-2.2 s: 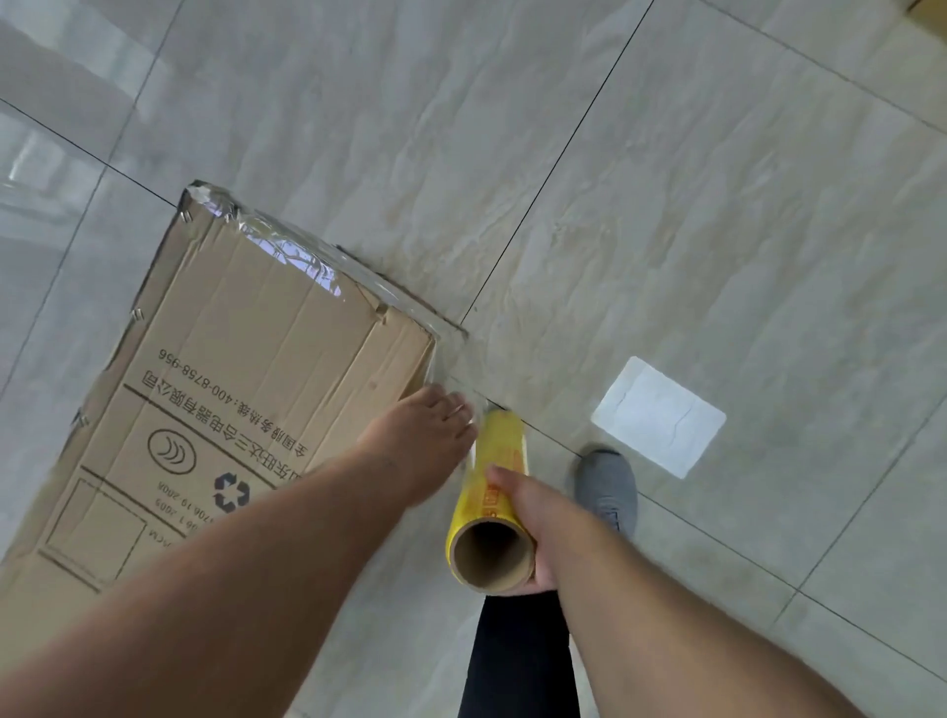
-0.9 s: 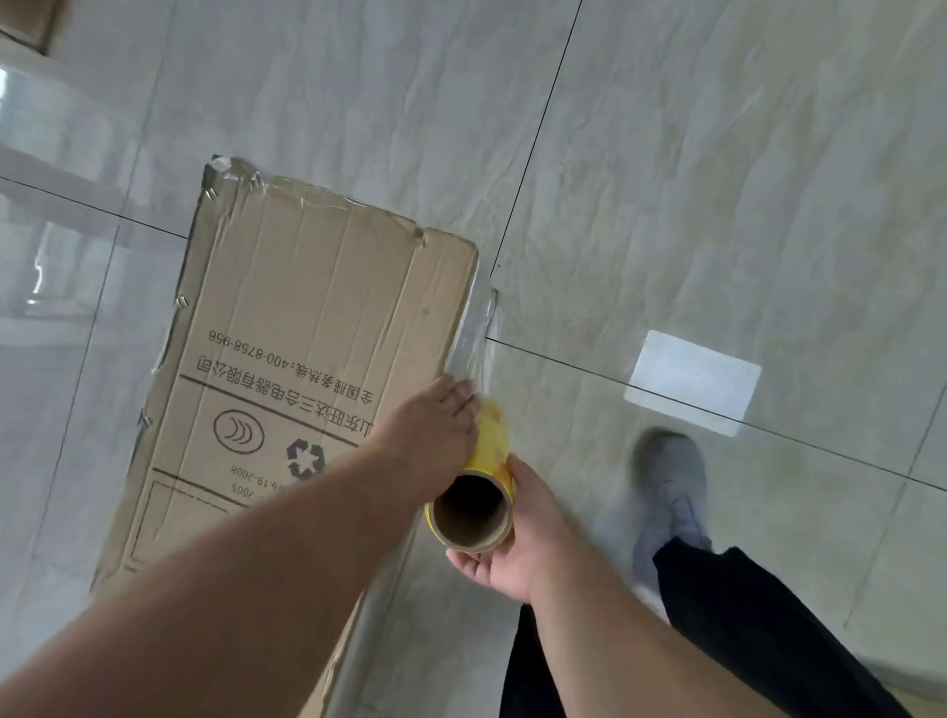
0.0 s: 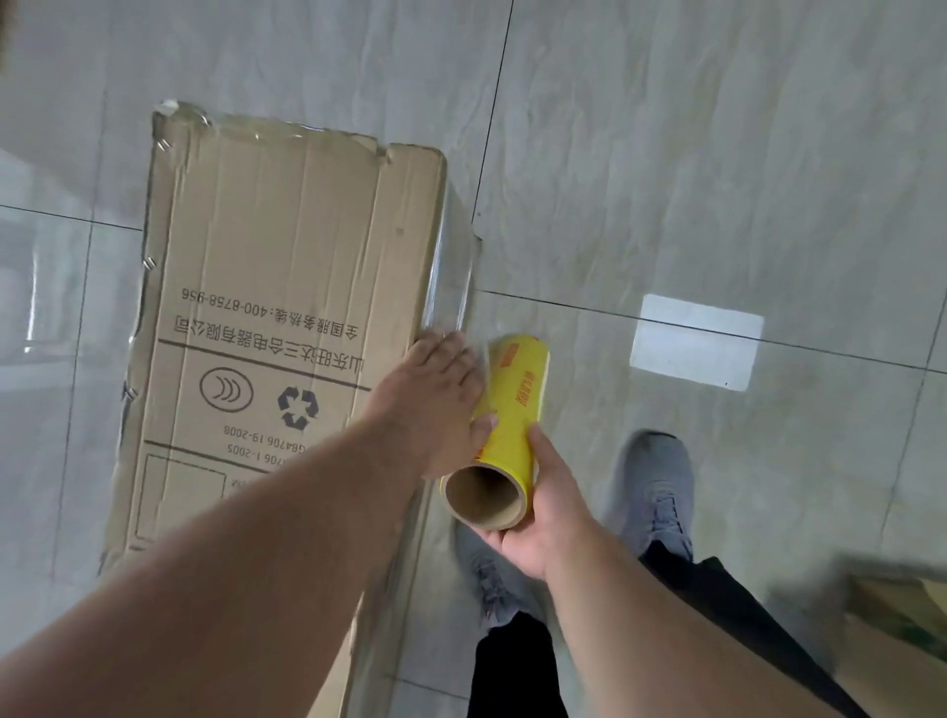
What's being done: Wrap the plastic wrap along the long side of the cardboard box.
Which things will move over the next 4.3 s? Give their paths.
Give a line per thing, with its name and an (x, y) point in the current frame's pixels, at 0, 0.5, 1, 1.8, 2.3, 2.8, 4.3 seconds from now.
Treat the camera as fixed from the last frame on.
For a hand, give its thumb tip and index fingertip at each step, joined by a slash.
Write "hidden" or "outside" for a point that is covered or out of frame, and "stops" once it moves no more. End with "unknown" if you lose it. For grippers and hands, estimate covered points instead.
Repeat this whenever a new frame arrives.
yellow roll of plastic wrap: (503, 429) (468, 496) (449, 476) (428, 526) (446, 589) (417, 577) (436, 579)
left hand: (495, 412)/(478, 352) (430, 429)/(441, 360) (412, 422)/(421, 360) (405, 485)/(414, 423) (403, 496)/(416, 433) (395, 496)/(407, 441) (391, 530)/(385, 510)
right hand: (520, 422)/(488, 448) (444, 467)/(454, 521) (457, 459)/(431, 485) (434, 503)/(417, 539) (403, 565)/(448, 589) (413, 551)/(431, 578) (437, 578)/(429, 593)

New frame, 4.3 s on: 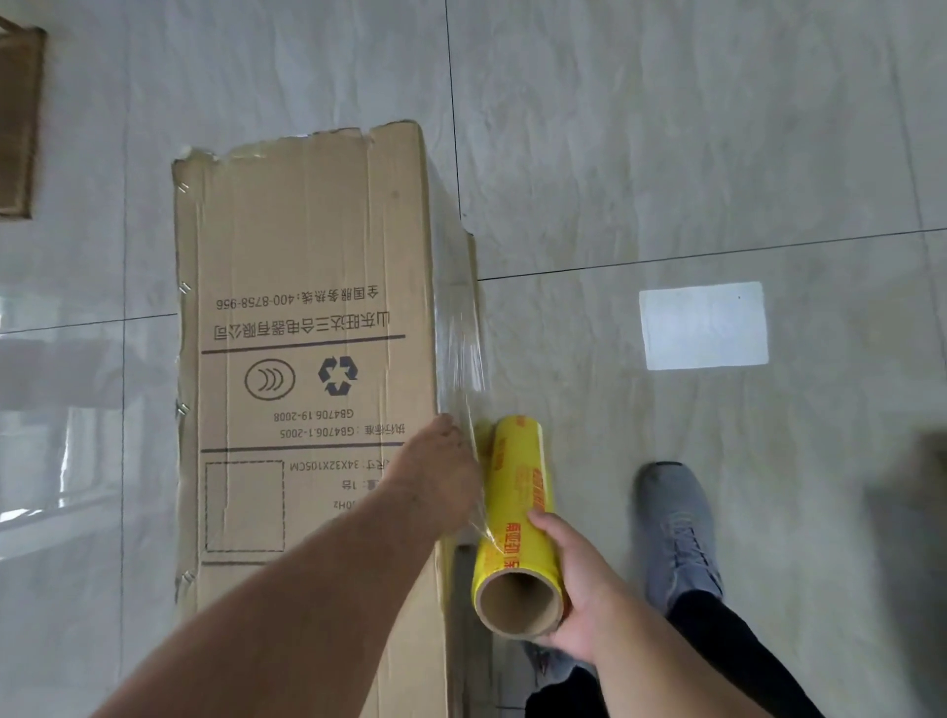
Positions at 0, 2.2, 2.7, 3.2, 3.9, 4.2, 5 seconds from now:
yellow roll of plastic wrap: (518, 526) hidden (538, 598) (553, 603) (503, 646) (516, 652) (517, 700)
left hand: (460, 479)/(450, 467) (459, 488)/(464, 455) (468, 499)/(472, 468) (470, 511)/(478, 472) (467, 576)/(461, 537) (468, 586)/(464, 540) (468, 603)/(479, 563)

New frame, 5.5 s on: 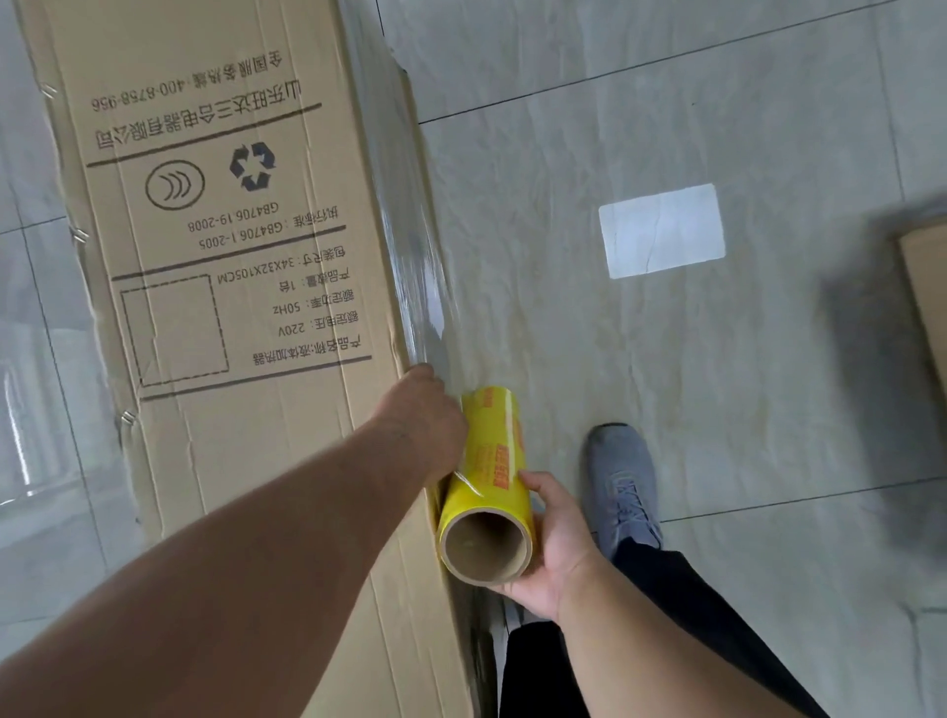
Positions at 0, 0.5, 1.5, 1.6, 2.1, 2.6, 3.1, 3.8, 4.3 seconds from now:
yellow roll of plastic wrap: (487, 483) (523, 481) (500, 545) (504, 547) (544, 560) (573, 562) (527, 610) (533, 609) (565, 637)
left hand: (441, 436)/(435, 431) (455, 441)/(449, 432) (474, 486)/(452, 478) (489, 493)/(462, 474) (500, 504)/(466, 480) (506, 509)/(482, 484) (484, 508)/(471, 475) (516, 564)/(490, 537) (531, 573)/(520, 540)
right hand: (504, 473)/(474, 498) (532, 464)/(526, 492) (504, 515)/(485, 562) (508, 514)/(487, 559) (520, 539)/(525, 572) (544, 555)/(590, 573) (502, 552)/(532, 588) (535, 578)/(528, 616) (552, 612)/(561, 636)

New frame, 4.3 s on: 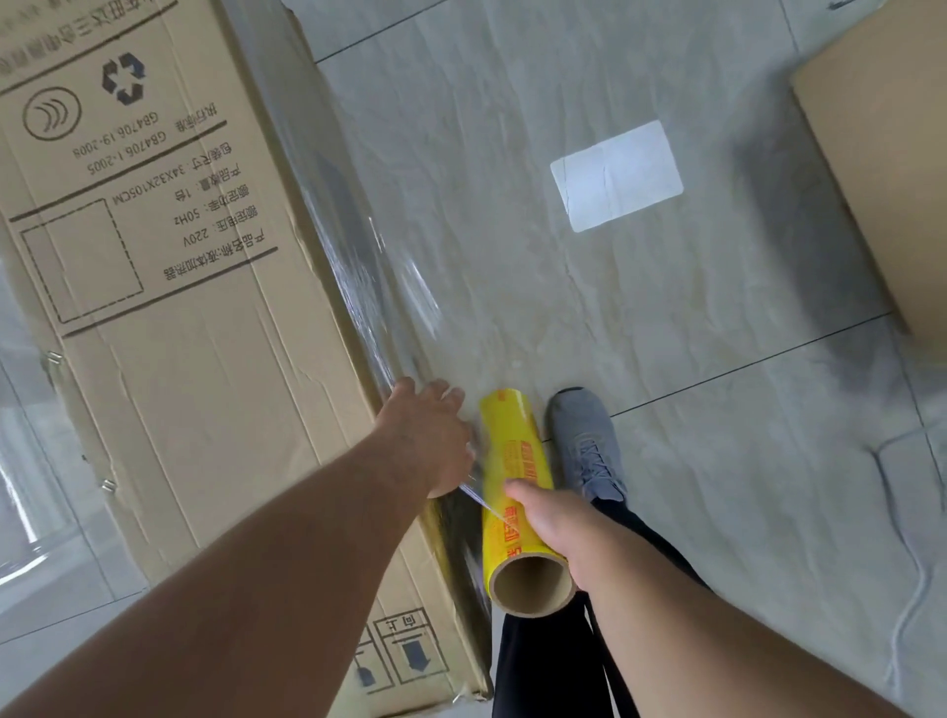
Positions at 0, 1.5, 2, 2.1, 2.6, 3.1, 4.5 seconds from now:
yellow roll of plastic wrap: (519, 500) (544, 519) (503, 562) (502, 561) (533, 555) (550, 571) (523, 608)
left hand: (472, 442)/(465, 424) (472, 476)/(471, 472) (447, 506)/(443, 481) (448, 511)/(451, 473) (473, 519)/(461, 496) (487, 516)/(473, 496) (468, 558)/(467, 524)
right hand: (499, 476)/(520, 507) (521, 499)/(529, 529) (480, 520)/(508, 548) (498, 522)/(515, 556) (491, 560)/(538, 550) (520, 562)/(546, 571) (528, 579)/(507, 606)

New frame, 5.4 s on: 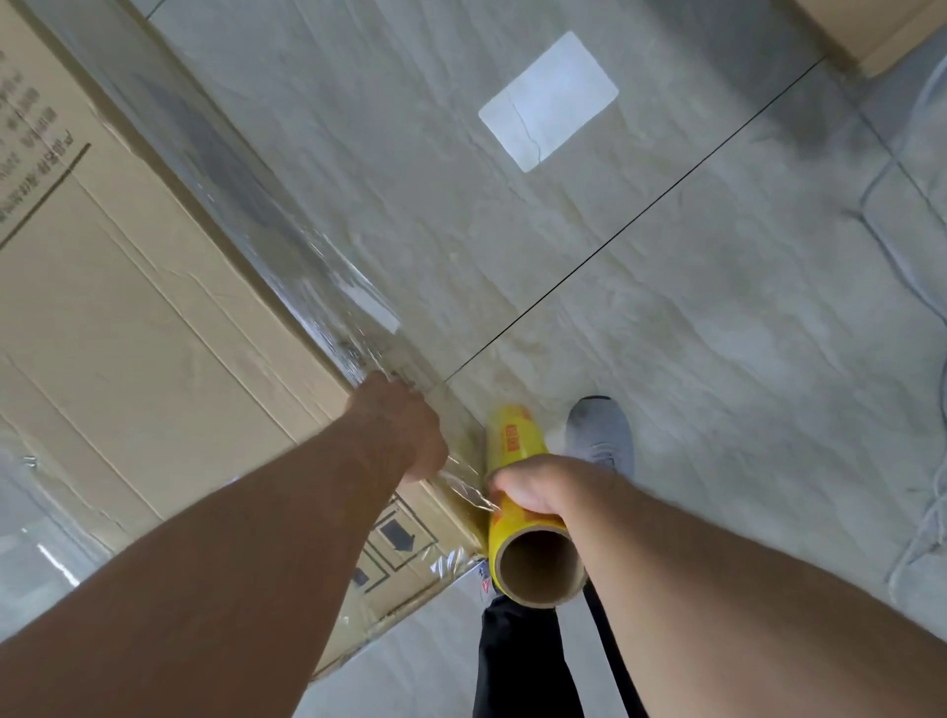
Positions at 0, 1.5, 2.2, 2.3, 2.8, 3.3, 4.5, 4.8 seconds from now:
yellow roll of plastic wrap: (527, 506) (529, 546) (527, 629) (514, 628) (496, 592) (482, 650) (419, 703) (409, 682)
left hand: (430, 440)/(412, 429) (501, 499)/(486, 477) (497, 536)/(490, 521) (484, 537)/(484, 528) (478, 538)/(490, 520) (488, 575)/(486, 534) (461, 601)/(457, 576) (423, 613)/(433, 565)
right hand: (489, 468)/(519, 474) (547, 525)/(512, 540) (504, 583)/(513, 617) (502, 589)/(510, 630) (529, 585)/(477, 572) (459, 631)/(495, 630) (423, 670)/(416, 669) (428, 633)/(409, 645)

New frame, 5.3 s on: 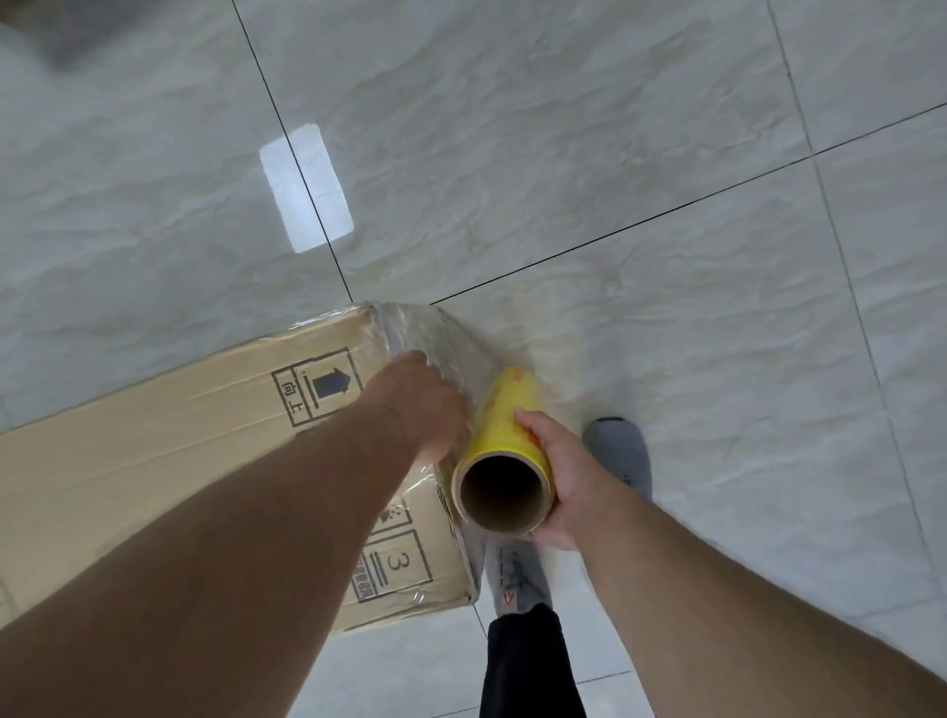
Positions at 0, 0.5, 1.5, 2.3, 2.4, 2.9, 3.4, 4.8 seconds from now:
yellow roll of plastic wrap: (506, 449) (515, 509) (529, 572) (491, 627) (494, 635) (496, 663) (451, 653) (371, 629)
left hand: (453, 422)/(450, 418) (477, 473)/(442, 429) (478, 472)/(456, 452) (492, 536)/(461, 525) (498, 540)/(465, 531) (495, 540)/(464, 527) (484, 602)/(464, 582) (480, 591)/(475, 567)
right hand: (500, 420)/(499, 456) (499, 450)/(513, 495) (527, 532)/(531, 561) (486, 584)/(489, 590) (487, 589)/(488, 616) (497, 635)/(482, 642) (458, 618)/(439, 643) (399, 639)/(365, 618)

